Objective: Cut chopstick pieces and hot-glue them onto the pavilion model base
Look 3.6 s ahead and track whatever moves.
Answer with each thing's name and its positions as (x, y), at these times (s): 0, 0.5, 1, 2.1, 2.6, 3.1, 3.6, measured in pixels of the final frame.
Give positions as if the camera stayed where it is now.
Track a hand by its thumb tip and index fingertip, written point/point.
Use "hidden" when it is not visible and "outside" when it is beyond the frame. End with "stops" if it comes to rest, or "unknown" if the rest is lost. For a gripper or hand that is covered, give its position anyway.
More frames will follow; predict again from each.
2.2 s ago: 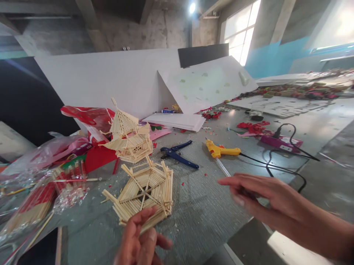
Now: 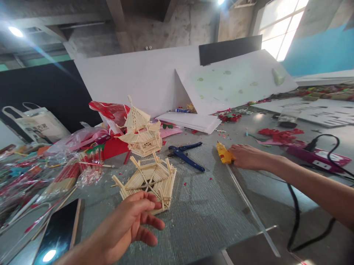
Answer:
yellow hot glue gun: (225, 155) (221, 171) (214, 208) (196, 211) (197, 210) (195, 210) (195, 212)

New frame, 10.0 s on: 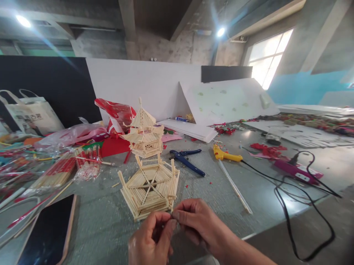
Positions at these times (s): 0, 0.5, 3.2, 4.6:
short chopstick piece: (172, 210) (169, 203) hidden hidden
right hand: (171, 211)/(174, 223) (171, 206)/(178, 210) (192, 221)/(189, 226) (190, 204)/(190, 209)

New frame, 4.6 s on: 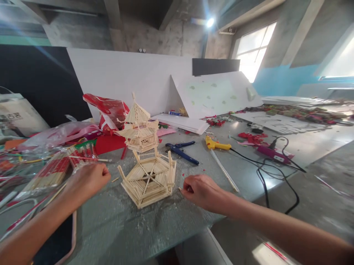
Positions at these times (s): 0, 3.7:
blue-handled cutters: (180, 150) (184, 142)
right hand: (188, 189)/(188, 193) (183, 144)/(189, 145)

